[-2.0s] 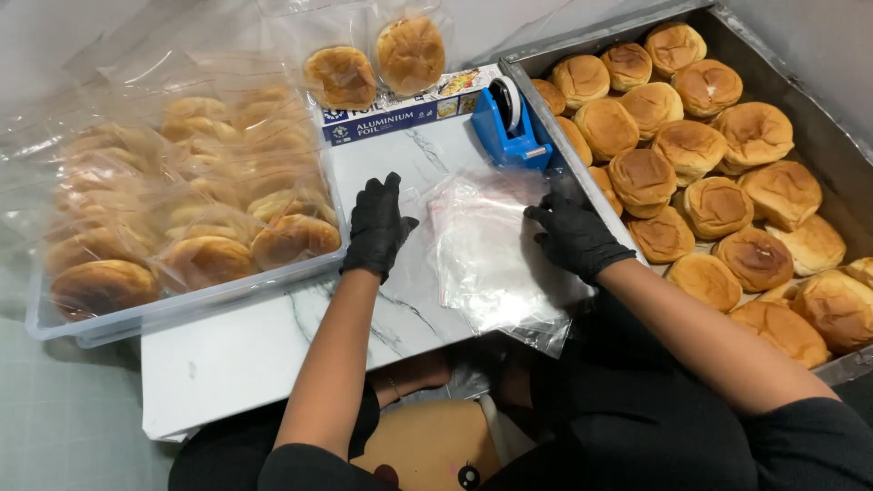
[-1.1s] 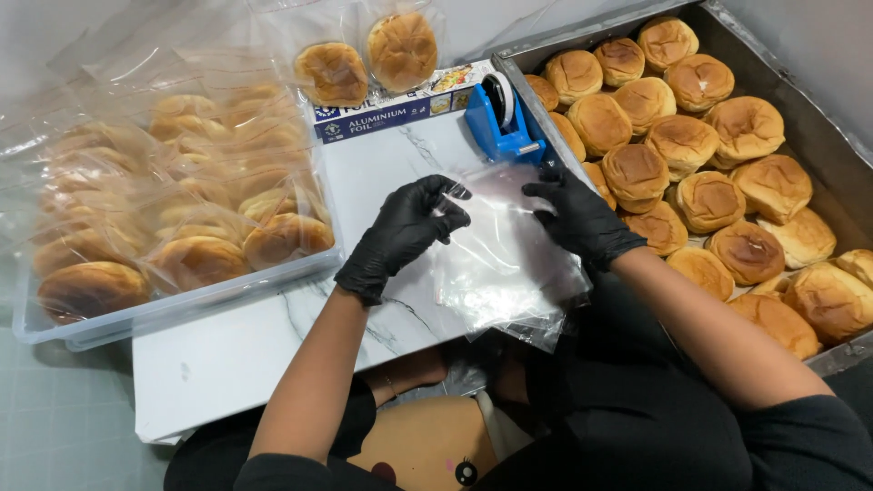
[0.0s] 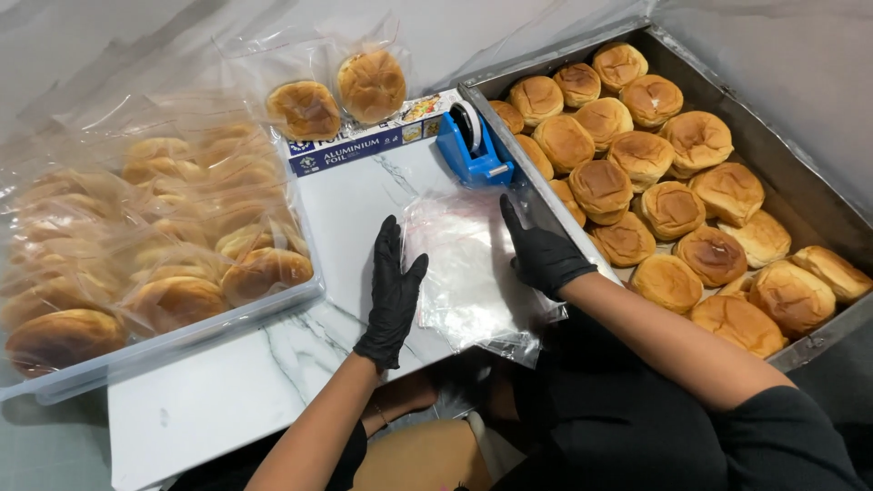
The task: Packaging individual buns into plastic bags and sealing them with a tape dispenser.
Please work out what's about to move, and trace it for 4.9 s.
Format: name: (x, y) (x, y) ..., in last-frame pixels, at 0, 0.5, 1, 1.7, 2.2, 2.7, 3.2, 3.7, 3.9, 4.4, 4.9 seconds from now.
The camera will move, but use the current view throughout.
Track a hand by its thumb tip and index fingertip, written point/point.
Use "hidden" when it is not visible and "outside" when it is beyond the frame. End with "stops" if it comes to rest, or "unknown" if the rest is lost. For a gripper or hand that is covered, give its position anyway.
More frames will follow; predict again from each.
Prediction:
stack of clear plastic bags: (467, 270) (468, 267) (472, 271) (474, 267) (403, 234) (414, 204) stops
left hand: (425, 253)/(388, 217) (432, 245)/(385, 234) (459, 257)/(422, 225) (461, 265)/(415, 208) (384, 240)/(328, 220) (393, 206)/(331, 182) (393, 199)/(331, 170) (397, 168)/(342, 150) (388, 170)/(338, 158) (358, 190)/(330, 171) (337, 189)/(303, 175)
right hand: (512, 262)/(506, 200) (514, 261)/(503, 207) (514, 263)/(501, 224) (510, 258)/(503, 209) (494, 249)/(494, 195) (507, 242)/(499, 214) (513, 222)/(498, 210) (506, 235)/(498, 217) (499, 237)/(502, 227) (503, 229)/(503, 212) (594, 145)/(584, 128)

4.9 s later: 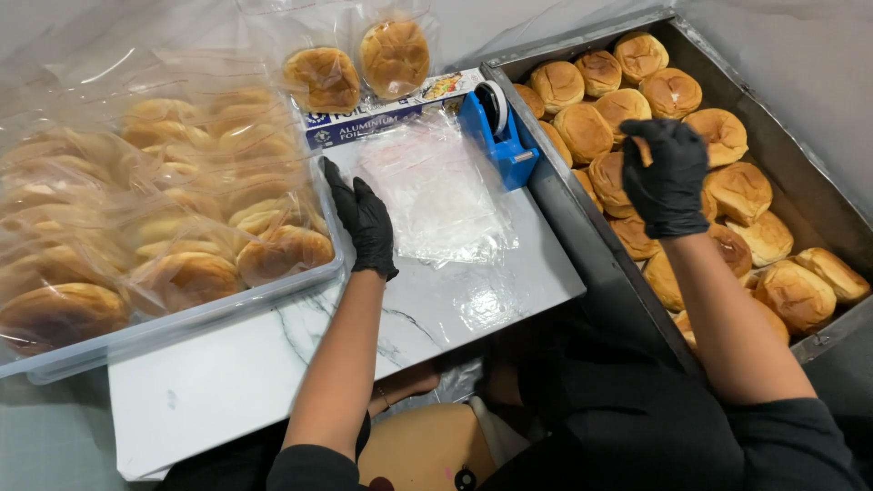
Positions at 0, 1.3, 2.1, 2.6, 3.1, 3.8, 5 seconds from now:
single clear plastic bag: hidden hidden (458, 205) (480, 232) (482, 237) (492, 227) (480, 254)
left hand: (355, 173)/(322, 156) (376, 173)/(333, 147) (415, 171)/(407, 154) (454, 193)/(450, 190) (454, 192)/(452, 199) (469, 210)/(462, 176) (479, 193)/(464, 195)
right hand: (630, 143)/(622, 125) (471, 162)/(465, 143) (482, 176)/(505, 129) (506, 183)/(502, 180) (504, 183)/(502, 187) (516, 178)/(523, 164) (474, 238)/(487, 173)

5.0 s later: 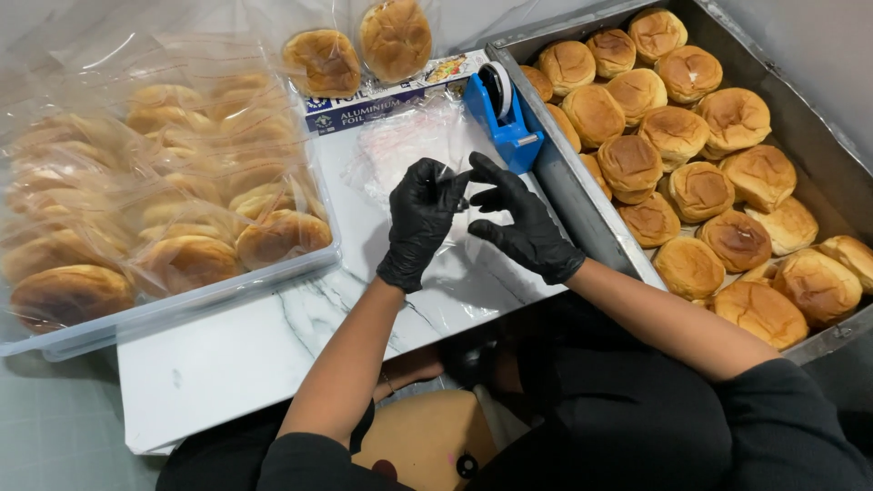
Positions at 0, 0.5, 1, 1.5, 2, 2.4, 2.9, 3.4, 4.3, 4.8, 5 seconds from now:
single clear plastic bag: (471, 239) (481, 222) (479, 231) (478, 236) (486, 246) (474, 232) (467, 235) (463, 230) (482, 198) (457, 241) (447, 227)
golden round bun: (700, 192) (700, 192) (700, 192) (700, 192) (700, 192) (700, 192) (700, 192) (698, 188) (714, 182) (455, 113) (403, 143)
left hand: (471, 176)/(455, 178) (390, 137)/(344, 105) (451, 192)/(447, 181) (455, 192)/(451, 182) (441, 189)/(429, 198) (441, 190)/(436, 194) (435, 191)/(431, 188) (430, 185)/(426, 181) (429, 176)/(448, 197) (414, 209)/(415, 207) (403, 197)/(403, 198)
right hand: (465, 222)/(477, 155) (488, 191)/(499, 136) (497, 172)/(499, 162) (501, 168)/(502, 168) (512, 176)/(505, 173) (504, 177)/(502, 169) (687, 68)/(691, 43) (692, 173)/(716, 163) (708, 175)/(724, 164) (452, 108)/(453, 82) (402, 132)/(405, 111)

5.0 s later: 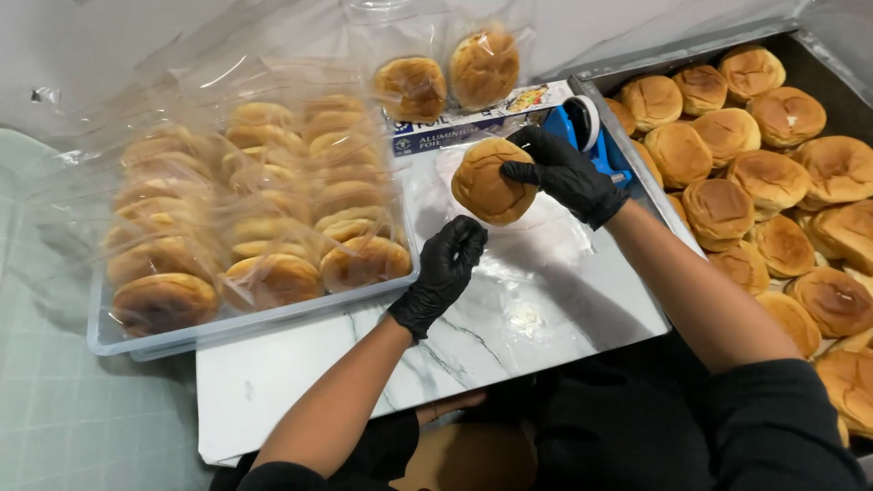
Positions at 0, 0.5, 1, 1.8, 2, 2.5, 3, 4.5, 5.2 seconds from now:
single clear plastic bag: (525, 266) (521, 261) (521, 266) (520, 275) (521, 282) (539, 216) (502, 204) (501, 204) (505, 211)
golden round bun: (494, 181) (507, 204) (513, 212) (518, 261) (518, 274) (542, 200) (495, 200) (491, 199) (490, 211)
left hand: (482, 231)/(481, 232) (490, 237)/(484, 234) (481, 231)/(477, 238) (473, 227)/(468, 234) (475, 229)/(475, 235) (462, 216)/(475, 201) (481, 230)/(470, 204) (505, 234)/(481, 202) (481, 222)/(468, 197)
right hand: (493, 170)/(496, 148) (504, 181)/(490, 164) (506, 239)/(489, 184) (503, 255)/(481, 224) (514, 275)/(487, 239) (535, 197)/(525, 145) (523, 157)/(510, 151) (513, 204)/(505, 185) (529, 193)/(524, 175)

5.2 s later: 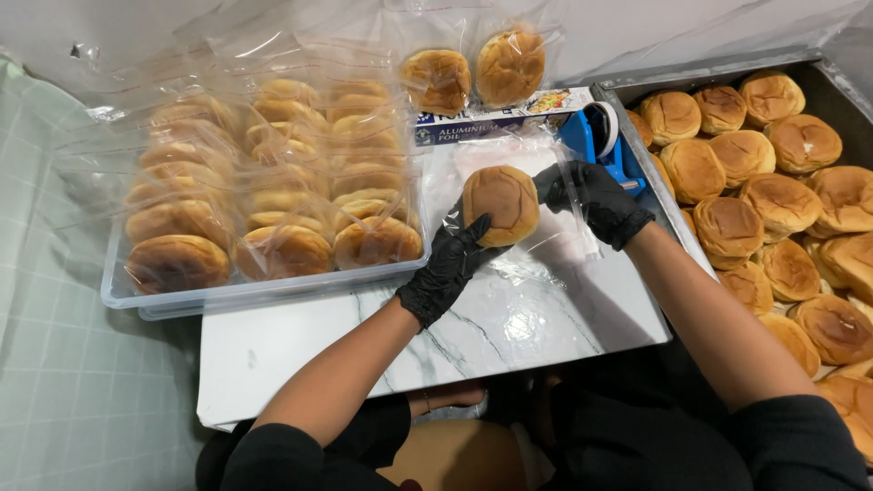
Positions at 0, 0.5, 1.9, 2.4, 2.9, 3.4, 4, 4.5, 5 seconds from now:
single clear plastic bag: (516, 207) (519, 206) (515, 220) (520, 218) (523, 212) (513, 217) (526, 218) (535, 216) (560, 211)
golden round bun: (501, 206) (504, 206) (489, 224) (495, 223) (498, 222) (493, 220) (513, 224) (517, 228) (539, 232)
left hand: (491, 214)/(481, 190) (494, 213)/(486, 184) (486, 201)/(486, 196) (490, 206)/(490, 198) (492, 213)/(492, 200) (487, 218)/(484, 201) (510, 232)/(503, 203) (516, 241)/(502, 210) (508, 239)/(504, 205)
right hand: (540, 192)/(537, 175) (535, 200)/(530, 178) (525, 210)/(517, 177) (533, 205)/(520, 173) (612, 134)/(589, 133) (550, 239)/(552, 233) (557, 245)/(578, 230) (553, 244)/(560, 239) (581, 243)/(586, 244)

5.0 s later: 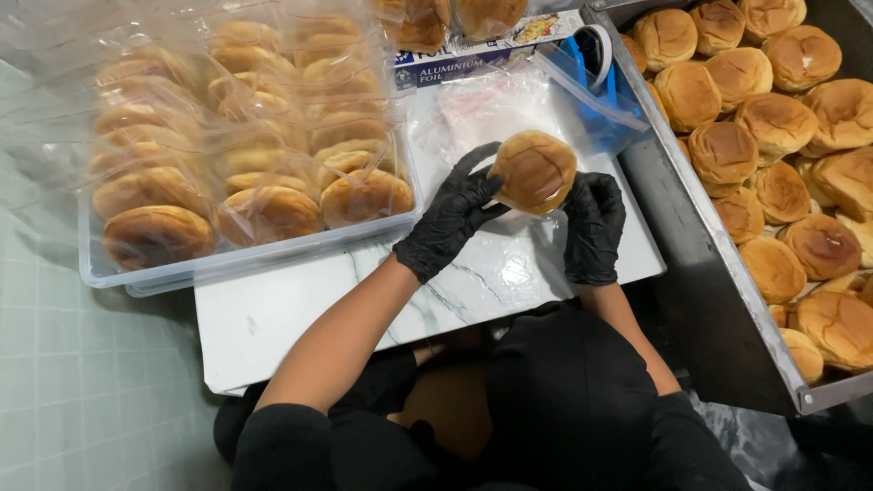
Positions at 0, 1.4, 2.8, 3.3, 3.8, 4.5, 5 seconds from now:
single clear plastic bag: (554, 147) (551, 156) (540, 158) (540, 166) (542, 161) (538, 148) (527, 150)
left hand: (502, 181)/(495, 146) (505, 195)/(498, 155) (487, 170)/(501, 145) (490, 159)/(504, 140) (486, 153)/(499, 140) (500, 166)/(504, 136) (491, 166)/(497, 135)

